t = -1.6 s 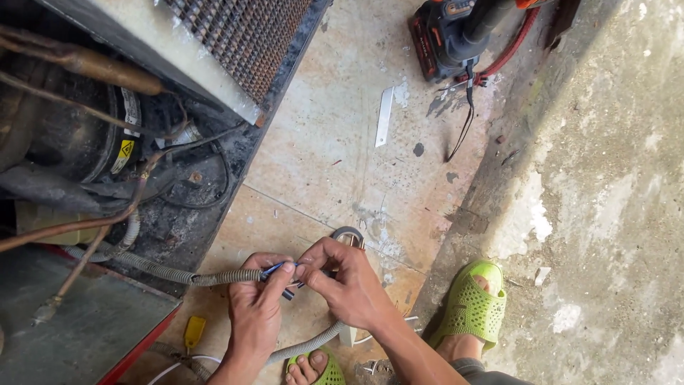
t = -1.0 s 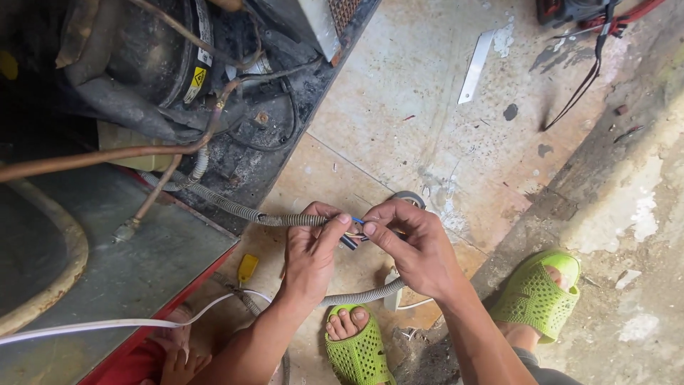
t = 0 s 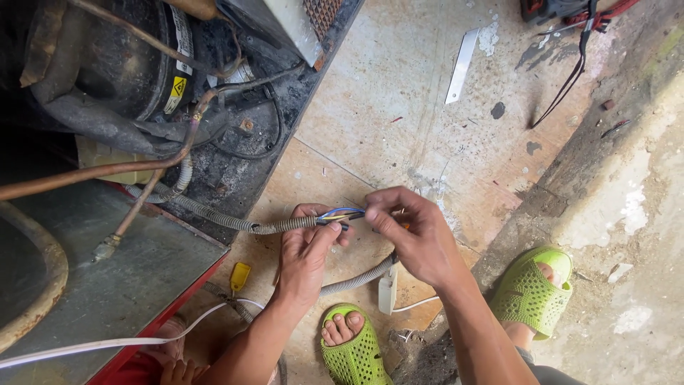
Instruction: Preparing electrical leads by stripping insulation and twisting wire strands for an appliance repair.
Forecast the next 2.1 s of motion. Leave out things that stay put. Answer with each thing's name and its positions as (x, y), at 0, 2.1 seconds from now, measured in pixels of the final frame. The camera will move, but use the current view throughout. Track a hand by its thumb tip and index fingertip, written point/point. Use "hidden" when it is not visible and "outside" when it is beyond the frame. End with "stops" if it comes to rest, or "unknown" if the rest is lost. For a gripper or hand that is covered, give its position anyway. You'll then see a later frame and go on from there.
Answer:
wire harness in grey corrugated conduit: (342, 216) (332, 195)
left hand: (338, 224)/(333, 217) (318, 234)/(316, 225)
right hand: (366, 214)/(366, 205) (654, 345)/(643, 355)

